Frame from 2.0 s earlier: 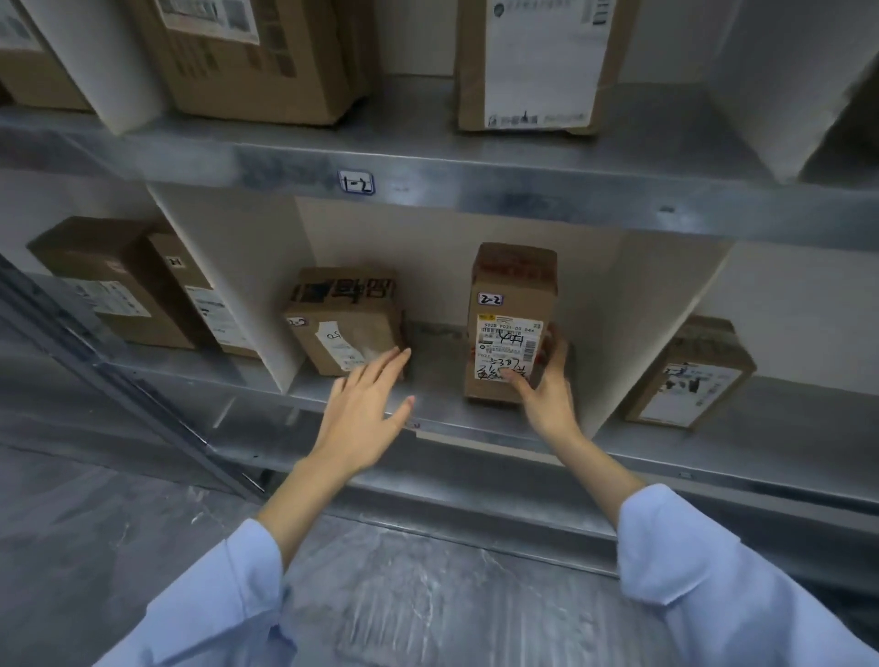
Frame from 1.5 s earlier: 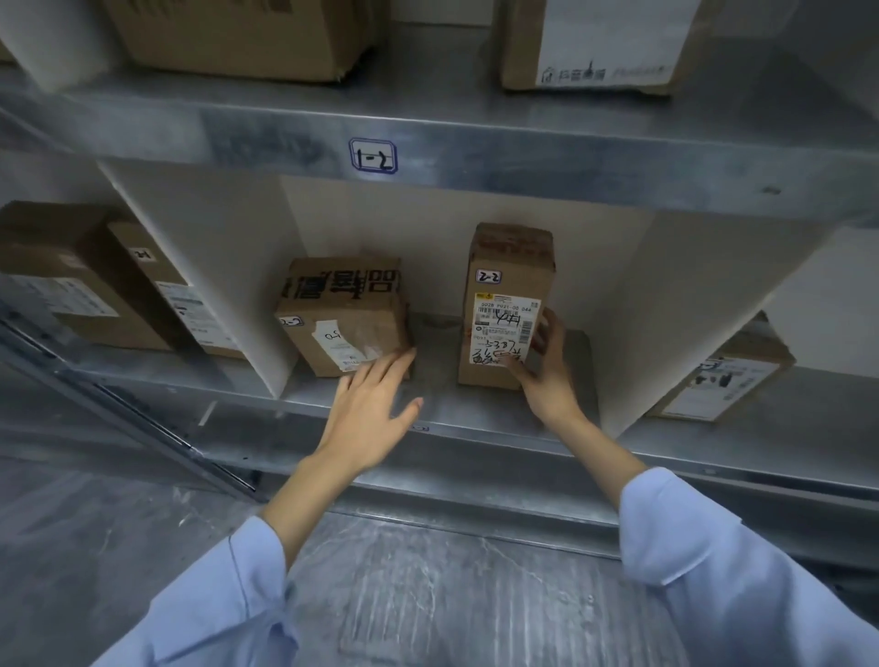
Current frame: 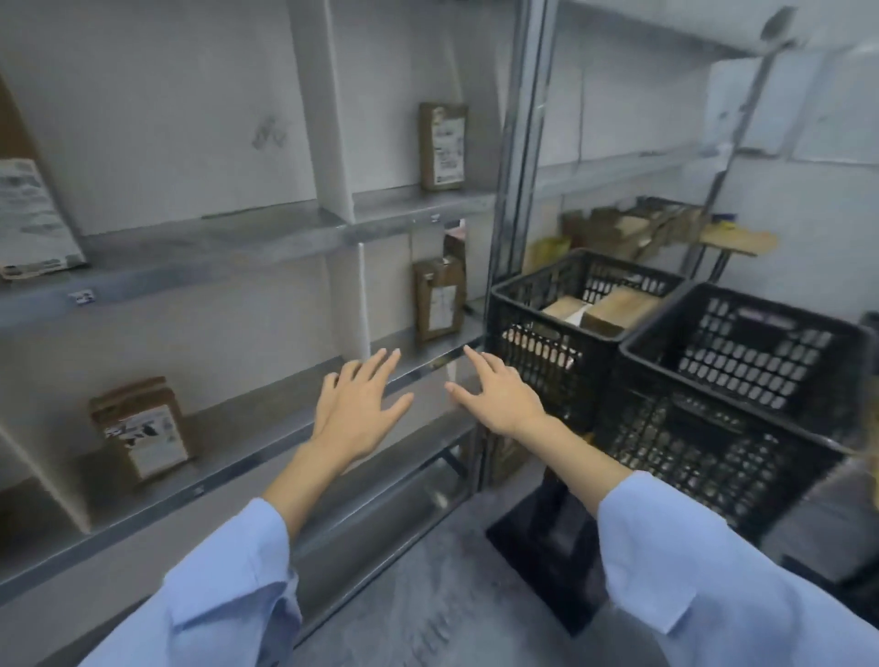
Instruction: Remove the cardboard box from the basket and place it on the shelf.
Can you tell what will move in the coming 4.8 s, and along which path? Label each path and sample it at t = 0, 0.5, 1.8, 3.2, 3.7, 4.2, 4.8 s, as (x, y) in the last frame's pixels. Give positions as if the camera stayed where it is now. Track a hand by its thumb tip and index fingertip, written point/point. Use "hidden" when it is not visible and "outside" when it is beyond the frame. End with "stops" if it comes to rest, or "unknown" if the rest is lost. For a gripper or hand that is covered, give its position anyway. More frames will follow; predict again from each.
large cardboard box with red sticker: (621, 309) (621, 309) (628, 308) (613, 272) (616, 242) (614, 239) (632, 242)
left hand: (414, 388)/(397, 345) (575, 320)/(566, 286) (601, 321)/(603, 297) (583, 294)/(585, 267) (593, 265)/(584, 240) (593, 260)/(583, 227) (605, 268)/(586, 239)
right hand: (447, 381)/(466, 342) (602, 327)/(622, 304) (609, 313)/(636, 302) (601, 291)/(643, 267) (608, 273)/(656, 247) (619, 261)/(654, 244) (643, 279)/(680, 258)

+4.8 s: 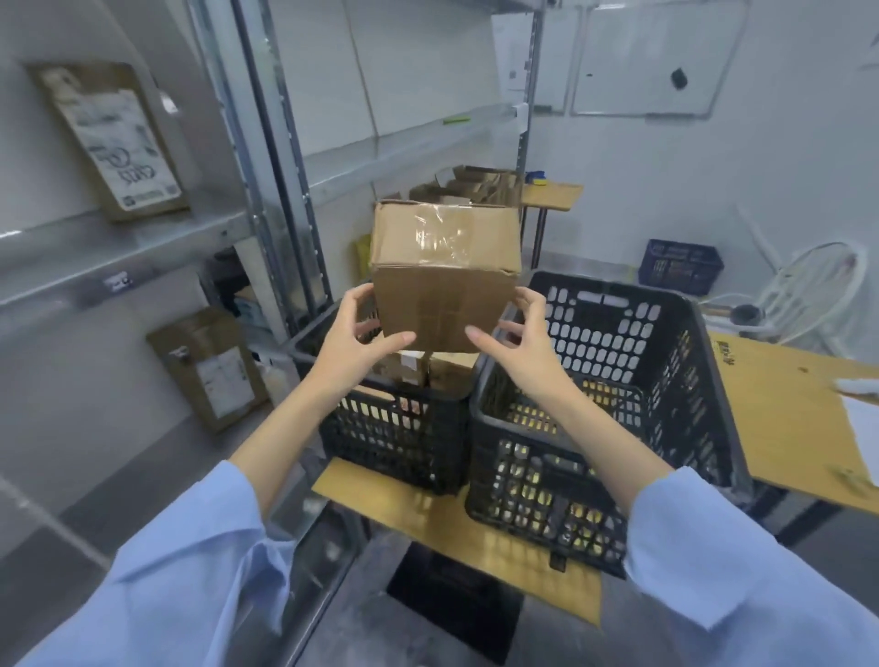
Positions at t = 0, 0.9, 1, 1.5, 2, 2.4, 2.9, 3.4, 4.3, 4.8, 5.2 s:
large cardboard box with red sticker: (444, 275) (261, 371) (217, 382) outside outside outside (18, 636) (212, 431) (105, 159) outside outside
left hand: (414, 329)/(379, 281) (231, 471)/(143, 376) (189, 508)/(76, 401) outside outside unknown
right hand: (470, 330)/(509, 286) (316, 438)/(349, 332) (277, 481)/(308, 346) outside/(94, 492) outside outside outside/(113, 553) (219, 469)/(253, 381) (102, 187)/(178, 130) outside outside

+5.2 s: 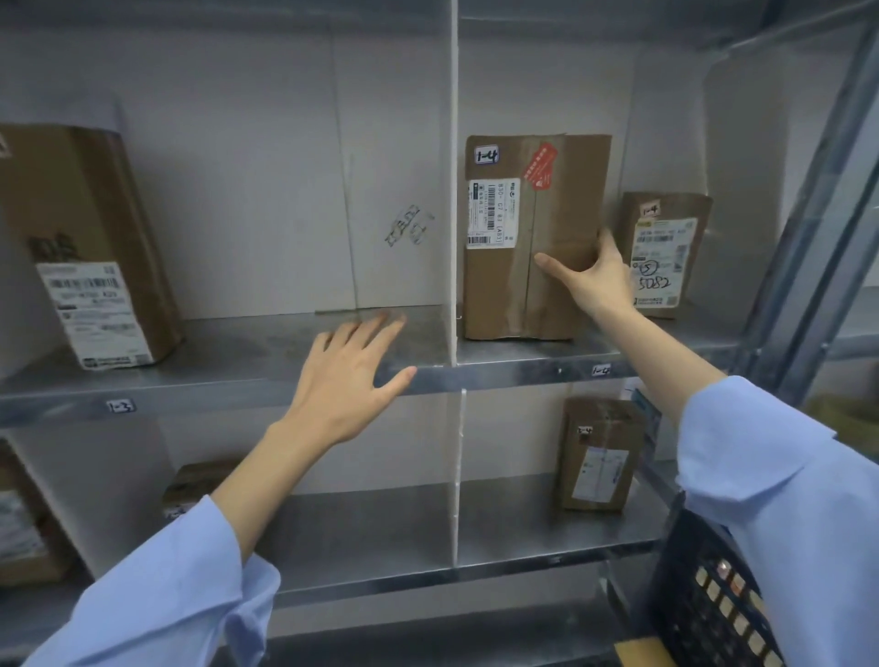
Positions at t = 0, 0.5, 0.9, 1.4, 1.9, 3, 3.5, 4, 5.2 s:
cardboard box with white tape stripe: (876, 600) (876, 600) (876, 600) (876, 600) (876, 600) outside stops
left hand: (411, 364)/(399, 317) (453, 388)/(441, 331) (664, 443)/(640, 366) outside outside (843, 593)/(840, 543) (830, 599)/(830, 547) (829, 604)/(824, 542) (837, 604)/(829, 540)
right hand: (538, 252)/(597, 223) (555, 284)/(617, 235) (718, 381)/(759, 315) outside outside (856, 620)/outside (864, 635)/outside (855, 636)/outside (851, 624)/outside

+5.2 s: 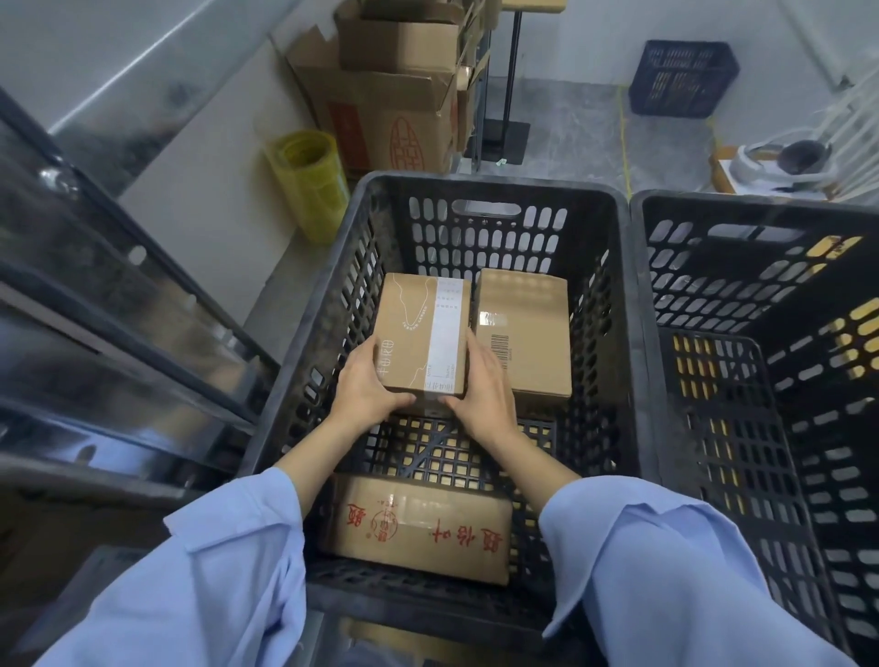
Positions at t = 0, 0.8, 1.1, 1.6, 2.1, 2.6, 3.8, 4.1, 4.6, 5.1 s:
cardboard box with white tape stripe: (422, 336) (437, 295) (450, 292) (493, 354) outside hidden hidden hidden hidden hidden
left hand: (418, 399)/(376, 335) (416, 365)/(368, 283) (430, 383)/(375, 285) (478, 456)/(376, 339) outside unknown
right hand: (433, 398)/(468, 328) (447, 378)/(490, 293) (476, 389)/(524, 285) (535, 392)/(573, 274) outside/(675, 411) unknown

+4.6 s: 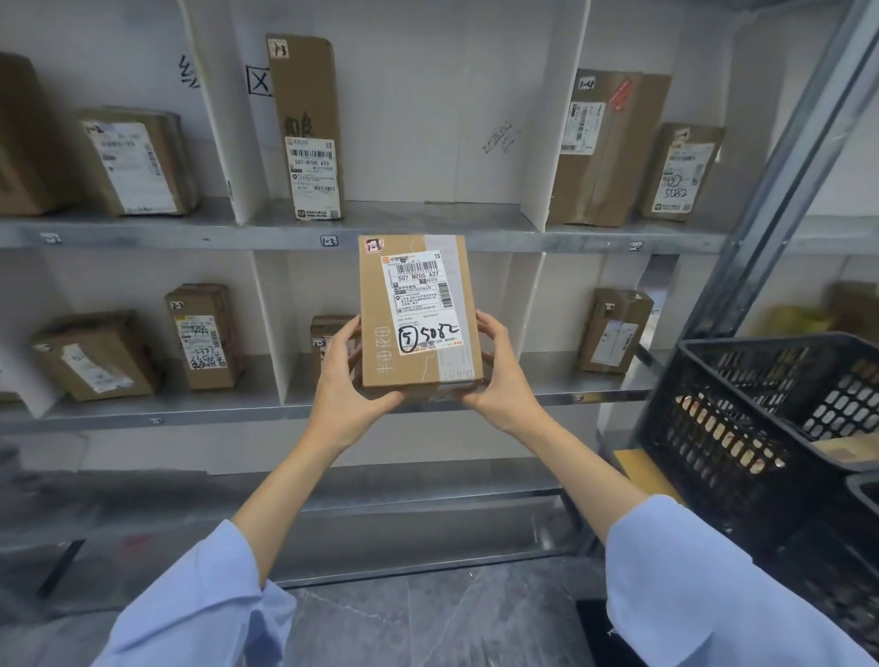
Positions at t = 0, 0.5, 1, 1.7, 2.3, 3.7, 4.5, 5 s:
cardboard box with white tape stripe: (419, 314) (414, 321) (414, 273) (476, 128) (456, 151) (463, 156) hidden hidden
left hand: (403, 391)/(364, 318) (402, 400)/(367, 332) (391, 363)/(359, 282) (422, 196)/(402, 144) (399, 207)/(385, 175) (625, 340)/(623, 301) (840, 368)/(844, 340) (836, 411)/(857, 383)
right hand: (443, 391)/(473, 314) (430, 399)/(468, 324) (428, 332)/(468, 267) (468, 188)/(516, 133) (455, 203)/(489, 153) (692, 352)/(720, 326) (858, 400)/outside (839, 433)/outside

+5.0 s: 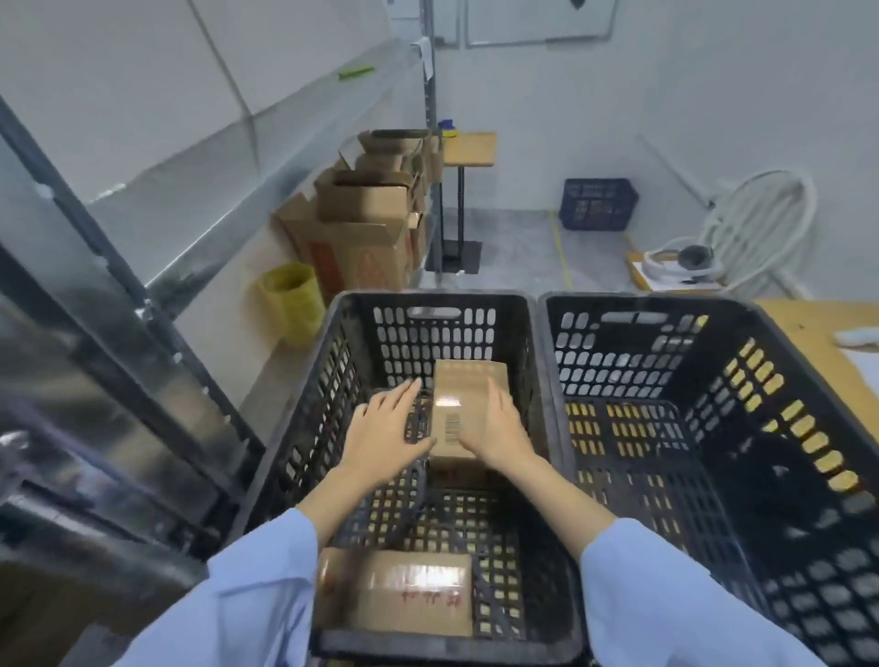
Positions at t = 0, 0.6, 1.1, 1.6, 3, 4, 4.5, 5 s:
plain cardboard box with printed barcode: (468, 413) (466, 405) (463, 408) (451, 411) (413, 325) hidden hidden hidden
left hand: (436, 431)/(415, 373) (452, 453)/(434, 395) (449, 467)/(430, 405) (434, 466)/(410, 402) (409, 407)/(329, 322) unknown
right hand: (453, 440)/(486, 380) (455, 450)/(502, 400) (468, 470)/(500, 415) (447, 476)/(500, 417) (431, 404)/(489, 304) unknown

